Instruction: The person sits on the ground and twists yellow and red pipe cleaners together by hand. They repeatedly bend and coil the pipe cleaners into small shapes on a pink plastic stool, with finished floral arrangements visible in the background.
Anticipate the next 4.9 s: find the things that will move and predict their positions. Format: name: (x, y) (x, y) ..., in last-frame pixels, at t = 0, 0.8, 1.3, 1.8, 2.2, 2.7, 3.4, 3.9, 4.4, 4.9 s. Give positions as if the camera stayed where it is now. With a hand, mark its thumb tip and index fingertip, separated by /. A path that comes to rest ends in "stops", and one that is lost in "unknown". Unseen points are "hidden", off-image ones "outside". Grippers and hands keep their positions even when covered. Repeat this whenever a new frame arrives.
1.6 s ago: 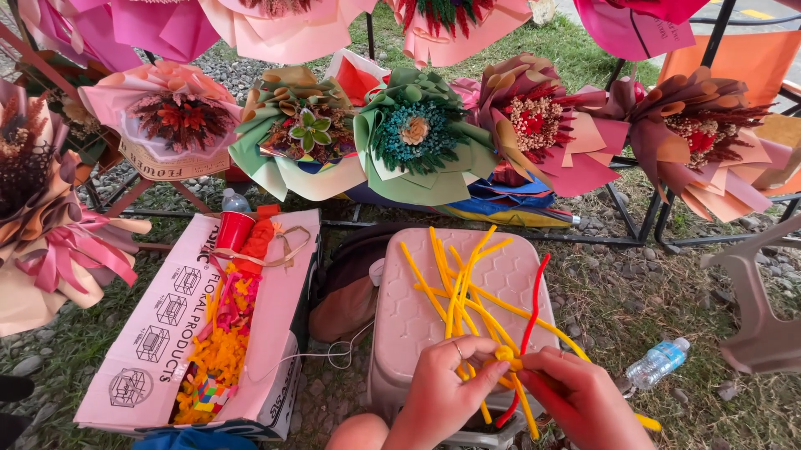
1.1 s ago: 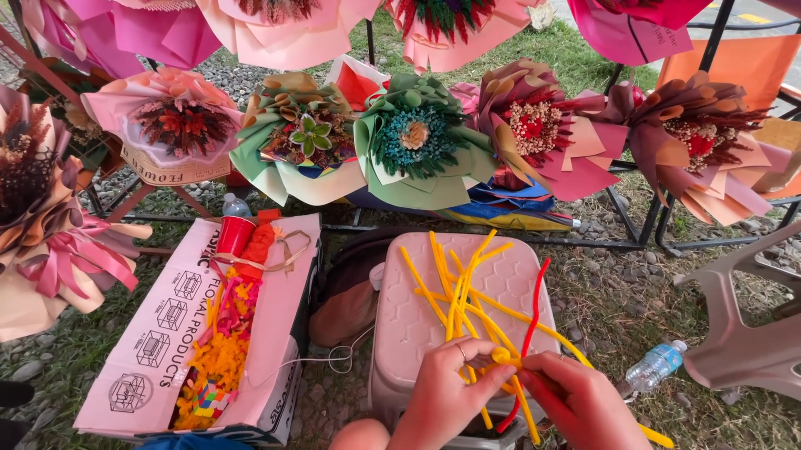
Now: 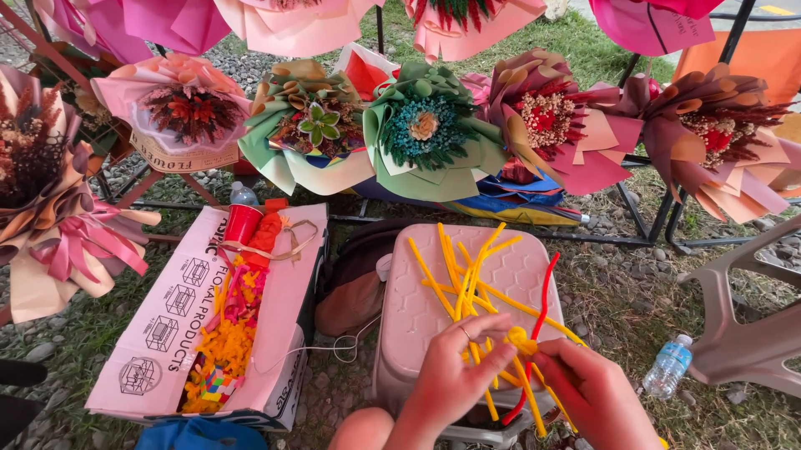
yellow pipe cleaner flower: (521, 341) (533, 348) (524, 337) (521, 327) (510, 329) (500, 332) (516, 360) (529, 385) (529, 378) (538, 387)
left hand: (513, 345)/(512, 318) (522, 349)/(529, 345) (519, 342)/(520, 335) (512, 341)/(515, 330) (507, 337)/(508, 331) (505, 342)/(499, 331) (518, 367)/(517, 363) (524, 397)/(537, 387) (529, 390)/(533, 379) (552, 397)/(541, 392)
right hand: (538, 363)/(534, 366) (560, 346)/(563, 345) (561, 345)/(540, 333) (539, 336)/(536, 327) (520, 347)/(520, 330) (525, 366)/(510, 337) (539, 354)/(533, 368) (544, 398)/(536, 391) (555, 379)/(536, 354) (553, 391)/(554, 392)

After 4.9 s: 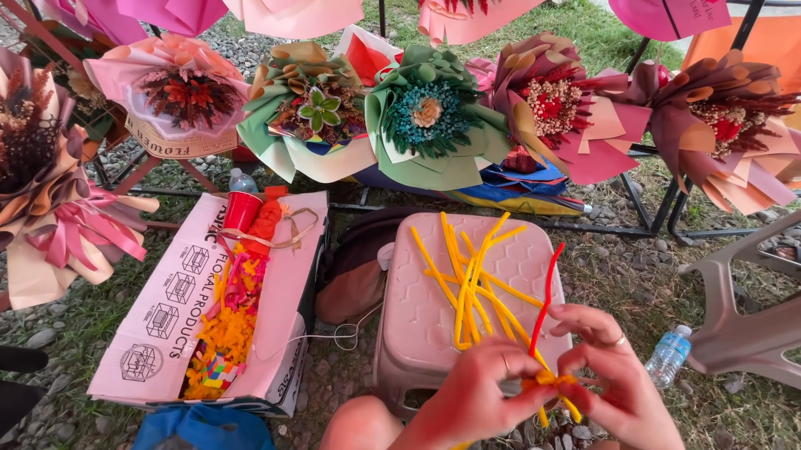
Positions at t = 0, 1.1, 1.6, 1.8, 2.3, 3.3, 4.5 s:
yellow pipe cleaner flower: (546, 380) (519, 337) (517, 340) (517, 338) (516, 339) (517, 336) (524, 348)
left hand: (560, 391)/(549, 385) (516, 331)/(511, 319) (515, 335)/(507, 328) (518, 336)/(511, 325) (513, 345)/(513, 332) (516, 335)/(514, 336) (531, 364)/(511, 326)
right hand: (562, 385)/(563, 386) (554, 336)/(554, 327) (539, 347)/(530, 339) (538, 347)/(537, 349) (536, 353)/(527, 347) (529, 340)/(515, 340) (541, 344)/(528, 343)

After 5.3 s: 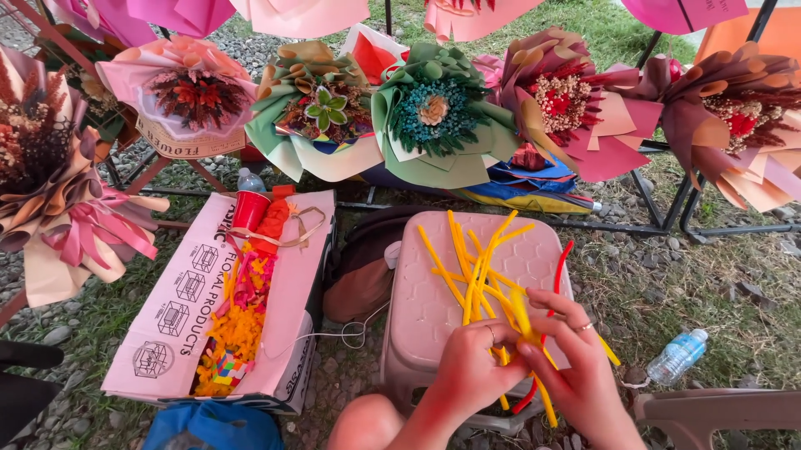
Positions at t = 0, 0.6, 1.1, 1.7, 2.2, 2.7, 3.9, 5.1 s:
yellow pipe cleaner flower: (526, 344) (550, 356) (533, 351) (534, 328) (517, 310) (508, 305) (522, 337) (521, 339)
left hand: (534, 353)/(521, 354) (538, 363)/(548, 353) (544, 355)/(544, 350) (539, 333)/(537, 329) (517, 318)/(518, 307) (519, 317)/(514, 301) (534, 344)/(526, 352) (529, 345)/(526, 355)
right hand: (524, 344)/(522, 331) (568, 340)/(559, 337) (556, 332)/(534, 319) (551, 317)/(558, 319) (532, 326)/(531, 318) (549, 326)/(520, 311) (532, 340)/(534, 336) (534, 336)/(535, 338)

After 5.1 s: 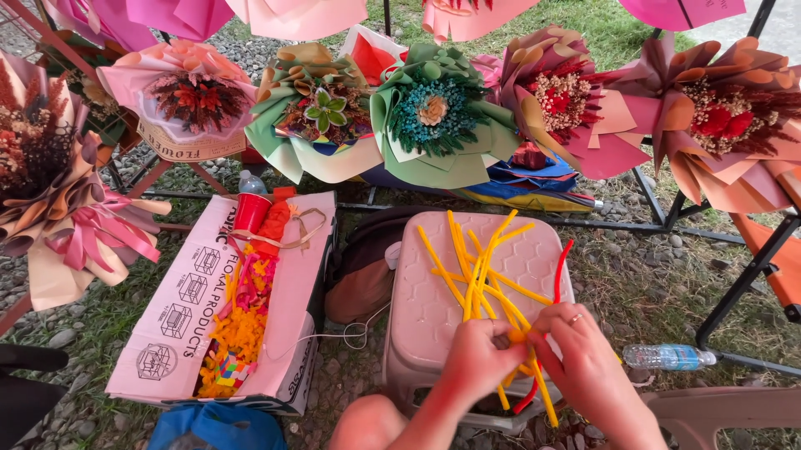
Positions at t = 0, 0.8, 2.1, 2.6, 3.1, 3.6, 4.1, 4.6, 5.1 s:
yellow pipe cleaner flower: (521, 339) (517, 334) (524, 345) (532, 361) (512, 341) (524, 348) (519, 340) (506, 331) (497, 319)
left hand: (529, 345)/(526, 355) (526, 347)/(527, 340) (519, 339)/(526, 351) (528, 368)/(537, 357) (509, 344)/(512, 342) (520, 354)/(521, 342) (517, 340)/(520, 336) (508, 337)/(504, 322) (504, 322)/(494, 314)
right hand: (534, 336)/(535, 338) (538, 328)/(527, 310) (544, 358)/(538, 348) (556, 360)/(546, 356) (540, 347)/(546, 331) (533, 344)/(523, 356) (547, 351)/(535, 344) (528, 321)/(512, 312) (517, 329)/(517, 326)

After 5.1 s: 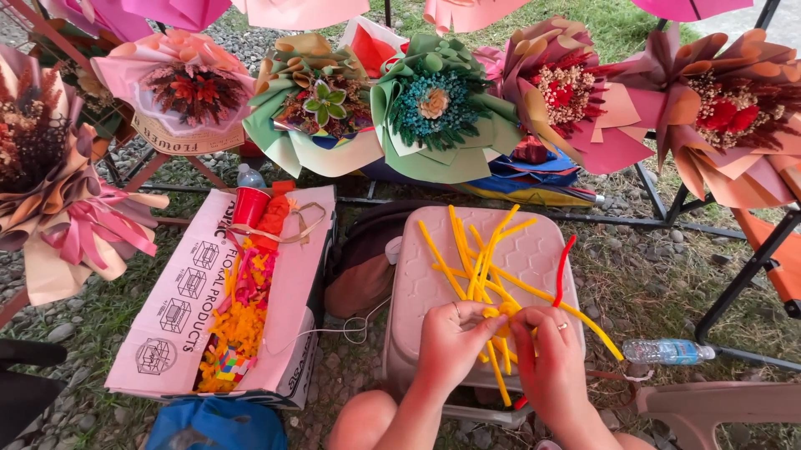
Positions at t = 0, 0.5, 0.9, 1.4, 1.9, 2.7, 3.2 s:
yellow pipe cleaner flower: (499, 315) (513, 318) (513, 321) (519, 321) (515, 332) (477, 293) (438, 295)
left hand: (506, 318)/(496, 310) (512, 323)/(514, 303) (513, 322)/(510, 312) (520, 329)/(518, 312) (516, 345)/(515, 334) (475, 280)/(479, 279) (436, 297)/(440, 284)
right hand: (519, 325)/(520, 322) (533, 319)/(526, 321) (530, 327)/(534, 326) (538, 323)/(533, 321) (528, 336)/(526, 334) (574, 300)/(568, 292) (559, 298)/(552, 291)

